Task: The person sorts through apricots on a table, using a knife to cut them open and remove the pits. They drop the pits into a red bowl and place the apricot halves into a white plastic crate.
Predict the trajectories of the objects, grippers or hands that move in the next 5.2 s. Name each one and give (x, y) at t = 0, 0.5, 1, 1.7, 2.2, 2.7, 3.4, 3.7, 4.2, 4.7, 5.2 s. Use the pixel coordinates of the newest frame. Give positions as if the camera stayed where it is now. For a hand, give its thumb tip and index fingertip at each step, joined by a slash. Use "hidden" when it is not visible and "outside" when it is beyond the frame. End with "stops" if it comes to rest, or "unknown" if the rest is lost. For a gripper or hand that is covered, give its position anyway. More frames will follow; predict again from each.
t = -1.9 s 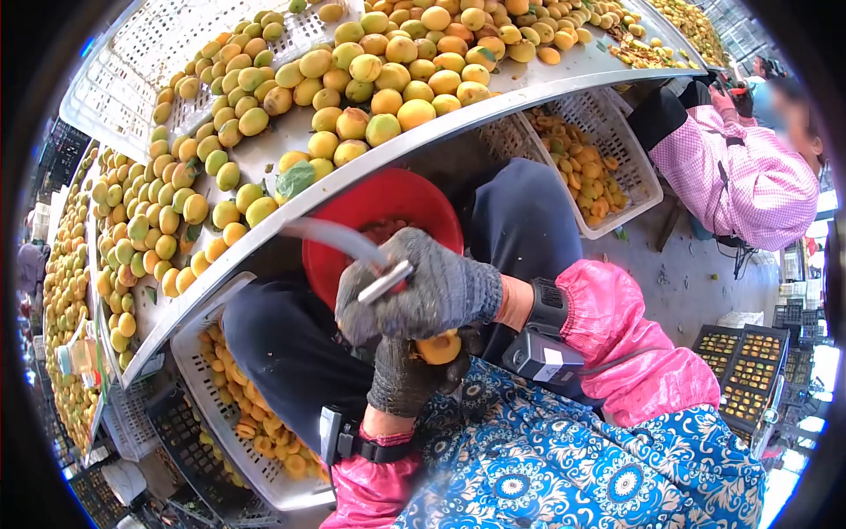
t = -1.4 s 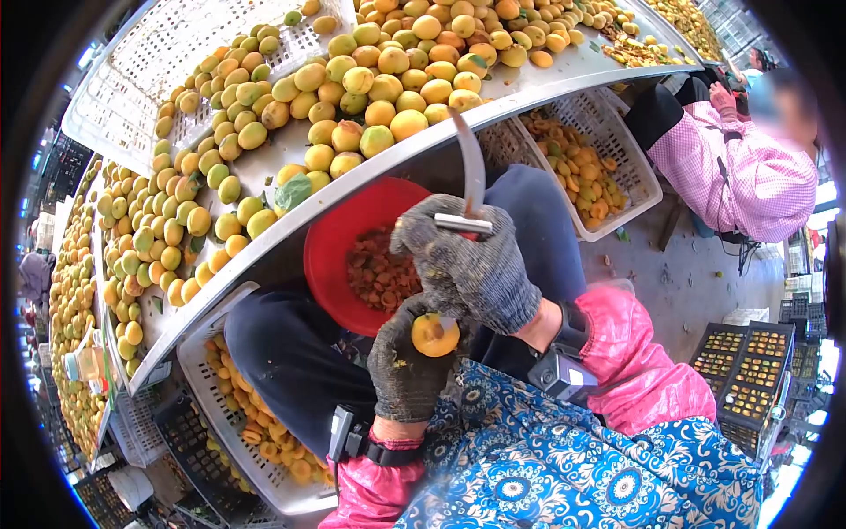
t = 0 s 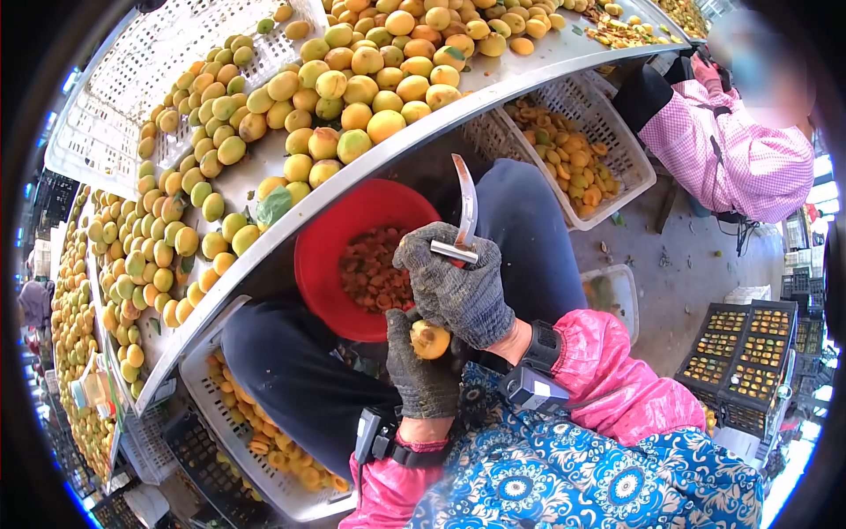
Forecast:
curved knife with red handle: (461, 242) (436, 225) (429, 233) (446, 235) (459, 237) (451, 231) (418, 357) (428, 329) (431, 338) (430, 255) (403, 235)
cut yellow-orange apricot: (430, 339) (438, 346) (434, 355) (438, 344) (443, 363) (437, 359) (400, 336) (406, 337) (405, 343) (329, 398) hidden
left hand: (388, 314)/(421, 304) (453, 327)/(435, 305) (411, 324)/(442, 308) (401, 309)/(443, 300) (413, 331)/(434, 320) (414, 318)/(442, 311) (354, 324)/(405, 306) (366, 324)/(410, 305) (363, 334)/(399, 304) (277, 416)/(301, 348) (175, 355)/(175, 352)
right hand: (408, 250)/(403, 249) (395, 244)/(393, 254) (387, 259)/(388, 268) (400, 257)/(397, 263) (421, 243)/(415, 259) (425, 235)/(415, 253) (409, 349)/(397, 328) (411, 344)/(406, 314) (411, 342)/(408, 314) (398, 287)/(398, 269) (410, 263)/(410, 252)

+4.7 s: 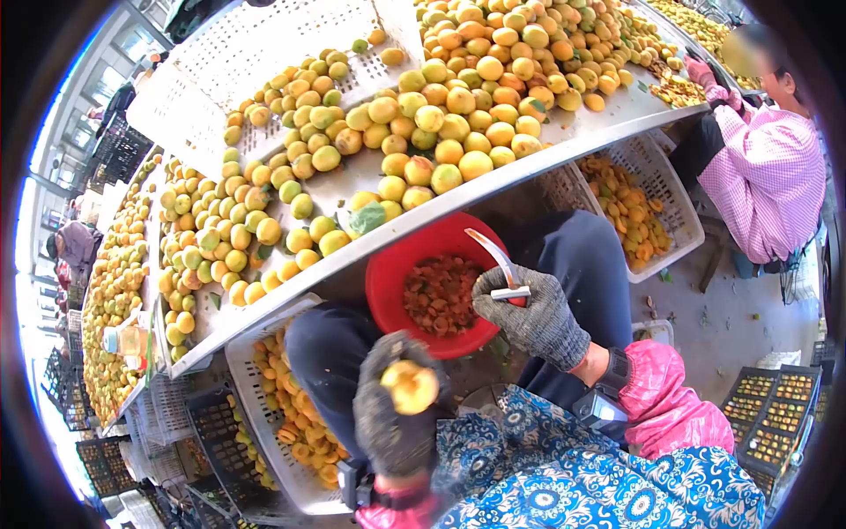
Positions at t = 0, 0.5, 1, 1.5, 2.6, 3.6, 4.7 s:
curved knife with red handle: (510, 283) (487, 263) (498, 250) (504, 249) (498, 296) (508, 316) (523, 335)
yellow-green apricot: (301, 206) (301, 206) (326, 163) (304, 198) (449, 290) (471, 330) (470, 350)
left hand: (362, 392)/(390, 341) (252, 327)/(252, 324) (332, 159)/(329, 138) (315, 187)/(303, 176) (452, 290)/(461, 270) (504, 343)/(480, 293) (492, 354)/(494, 309)
right hand: (480, 305)/(481, 291) (491, 288)/(490, 279) (498, 270)/(494, 257) (503, 269)/(495, 256) (494, 321)/(495, 296) (523, 344)/(512, 322) (526, 350)/(506, 314)

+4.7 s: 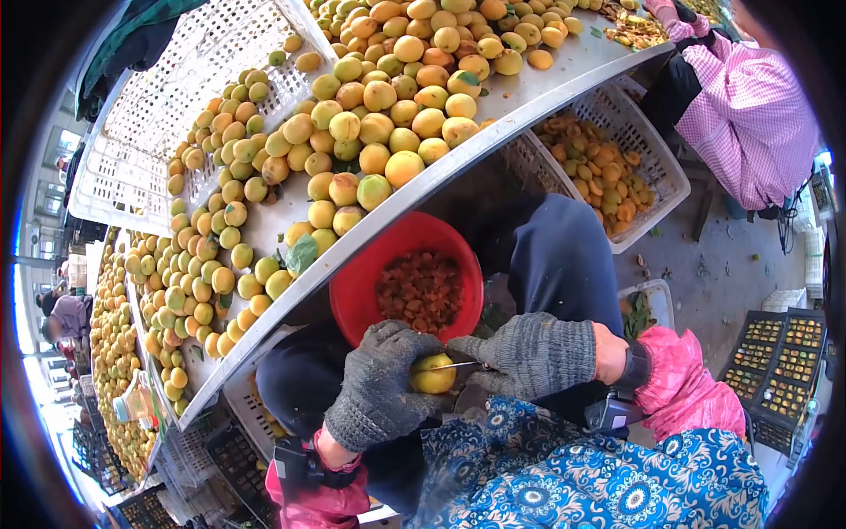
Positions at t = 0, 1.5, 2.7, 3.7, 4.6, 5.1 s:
curved knife with red handle: (473, 365) (449, 356) (403, 351) (424, 329) (441, 354) (437, 358)
yellow-green apricot: (432, 373) (415, 348) (391, 351) (379, 338) (405, 359) (404, 360)
left hand: (443, 390)/(434, 344) (441, 363)/(401, 329) (354, 338)/(388, 336) (332, 341)/(384, 316) (383, 384)/(394, 330) (394, 388)/(392, 330)
right hand: (477, 383)/(454, 342) (442, 380)/(430, 316) (386, 376)/(377, 334) (415, 354)/(419, 335) (437, 370)/(437, 356) (431, 378)/(414, 330)

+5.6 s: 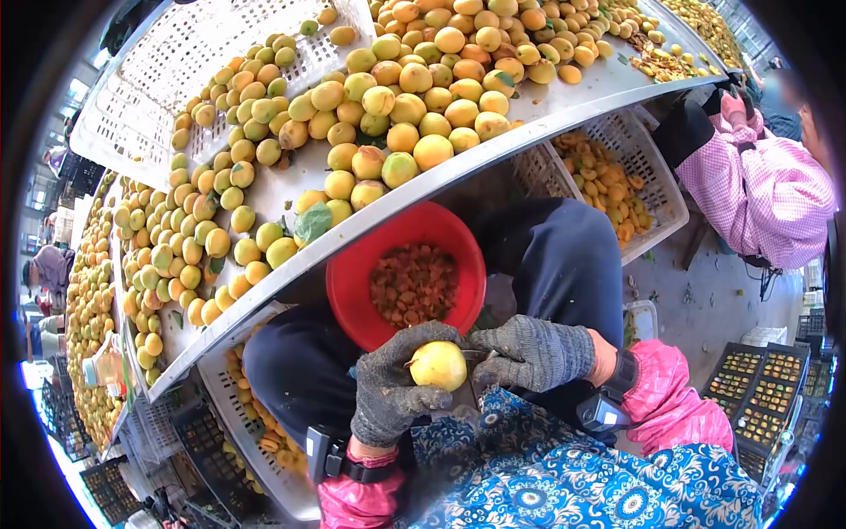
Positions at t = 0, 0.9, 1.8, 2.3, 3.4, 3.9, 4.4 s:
curved knife with red handle: (476, 352) (476, 335) (484, 329) (470, 371) (416, 311) (423, 324) (418, 291)
yellow-green apricot: (438, 366) (432, 332) (419, 335) (441, 371) (400, 331) (409, 328) (396, 294)
left hand: (457, 399)/(442, 332) (455, 364)/(438, 321) (445, 341)/(417, 312) (417, 346)/(445, 346) (415, 329)/(390, 310) (376, 314)/(406, 314) (373, 308)/(400, 310)
right hand: (482, 373)/(462, 357) (476, 365)/(475, 339) (486, 364)/(485, 338) (454, 402)/(434, 340) (391, 330)/(390, 304) (397, 343)/(404, 307) (387, 305)/(399, 304)

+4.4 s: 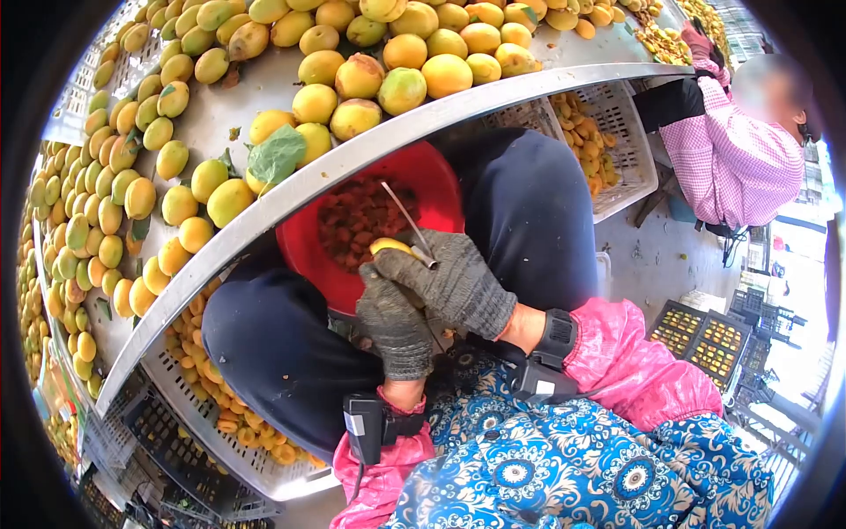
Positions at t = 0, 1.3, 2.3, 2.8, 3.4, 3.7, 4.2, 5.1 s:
curved knife with red handle: (423, 249) (239, 523) (448, 340) (613, 250) (623, 255) (526, 238) (510, 188) (438, 313)
yellow-green apricot: (390, 251) (394, 428) (483, 402) (489, 385) (468, 358) (459, 343) (445, 350) (424, 360)
left hand: (360, 271)/(388, 269) (329, 415)/(382, 392) (551, 397)/(497, 353) (472, 393)/(485, 332) (411, 336)/(459, 305) (424, 311)/(458, 287) (474, 307)/(449, 290) (382, 325)/(413, 307)
right hand: (386, 268)/(395, 264) outside/(220, 512) (394, 437)/(369, 419) (545, 355)/(507, 343) (569, 277)/(528, 292) (475, 282)/(463, 303) (460, 214)/(455, 231) (391, 344)/(400, 336)

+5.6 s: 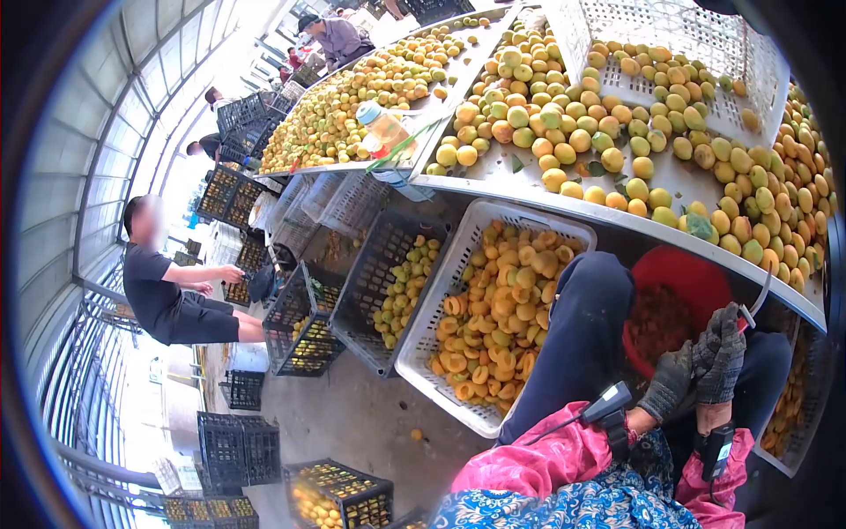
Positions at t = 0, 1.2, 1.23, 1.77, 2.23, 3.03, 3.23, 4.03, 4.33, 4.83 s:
curved knife with red handle: (748, 315) (725, 318) (728, 318) (770, 295) (761, 278) (780, 284) (775, 292) (764, 356) (740, 367) (754, 356)
yellow-green apricot: hidden (705, 329) (706, 328) (628, 259) hidden hidden hidden hidden hidden hidden
pale orange apricot: hidden hidden hidden hidden hidden (752, 202) (767, 255) (759, 342) (734, 354) (749, 337)
left hand: (691, 372)/(691, 342) (700, 306)/(711, 311) (700, 303)/(712, 309) (630, 241)/(633, 240) (667, 183)/(661, 159) (756, 214)/(752, 205) (764, 244)/(768, 252) (762, 360)/(760, 324) (725, 372)/(747, 340) (755, 352)/(750, 327)
right hand: (732, 305)/(723, 318) (710, 333)/(712, 317) (712, 331)/(714, 316) (748, 301)/(741, 298) (760, 295)/(758, 287) (779, 297)/(774, 289) (772, 309)/(772, 295) (765, 374)/(760, 362) (740, 387)/(740, 363) (746, 370)/(763, 332)

